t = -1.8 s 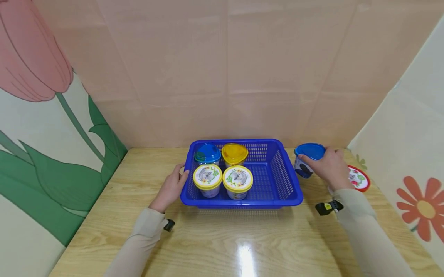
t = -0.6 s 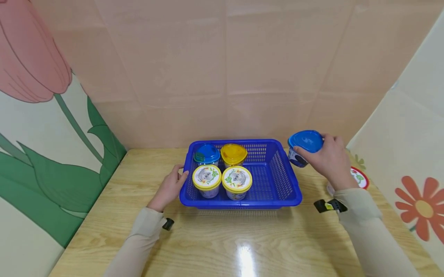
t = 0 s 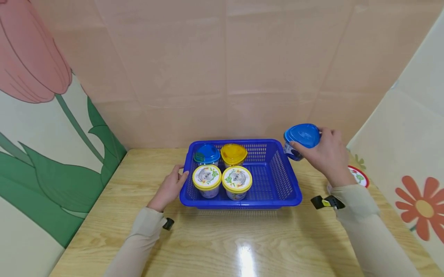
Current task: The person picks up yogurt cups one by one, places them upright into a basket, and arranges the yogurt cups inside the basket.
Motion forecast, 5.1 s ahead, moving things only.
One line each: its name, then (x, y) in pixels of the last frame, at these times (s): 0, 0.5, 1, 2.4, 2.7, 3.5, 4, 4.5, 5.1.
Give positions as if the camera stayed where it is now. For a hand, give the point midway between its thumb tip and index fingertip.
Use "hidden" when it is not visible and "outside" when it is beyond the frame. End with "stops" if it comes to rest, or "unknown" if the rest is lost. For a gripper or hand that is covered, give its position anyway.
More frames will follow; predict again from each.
yogurt cup with blue lid: (300, 141) (290, 138) (279, 138) (269, 147) (268, 147) (264, 151) (262, 153) stops
right hand: (314, 136) (304, 133) (292, 133) (281, 142) (280, 143) (276, 146) (276, 148) (274, 150) (273, 153)

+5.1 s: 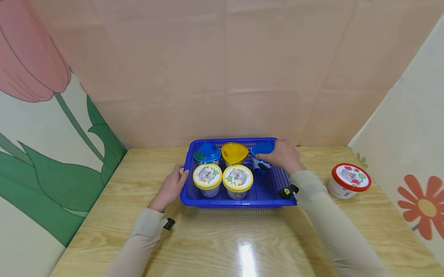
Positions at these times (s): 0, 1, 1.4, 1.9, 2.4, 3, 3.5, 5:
right hand: (275, 152) (275, 150) (279, 144) (288, 142) (303, 146) (322, 158) (337, 164) (362, 179)

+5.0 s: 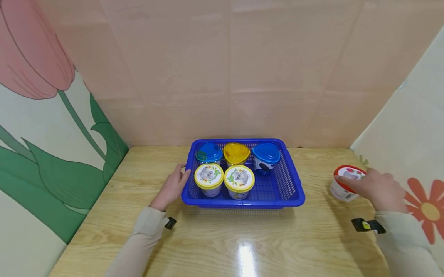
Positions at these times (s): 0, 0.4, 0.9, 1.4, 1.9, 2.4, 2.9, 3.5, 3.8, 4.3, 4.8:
white yogurt cup with red-rimmed lid: (348, 183) (348, 183) (347, 182) (346, 182) (342, 178) (336, 169) (331, 162) (321, 157) (315, 156) (303, 156) (291, 159)
right hand: (364, 181) (364, 184) (363, 185) (363, 182) (359, 179) (354, 172) (348, 165) (335, 158) (328, 159) (316, 157) (303, 158)

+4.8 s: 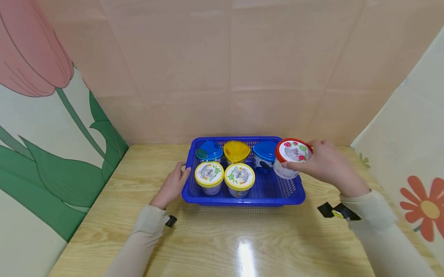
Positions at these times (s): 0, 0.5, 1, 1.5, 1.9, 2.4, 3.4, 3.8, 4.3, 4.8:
white yogurt cup with red-rimmed lid: (293, 158) (286, 161) (279, 164) (275, 169) (272, 173) (271, 175) (271, 180) stops
right hand: (304, 157) (296, 159) (290, 163) (285, 171) (283, 174) (282, 176) (281, 181) stops

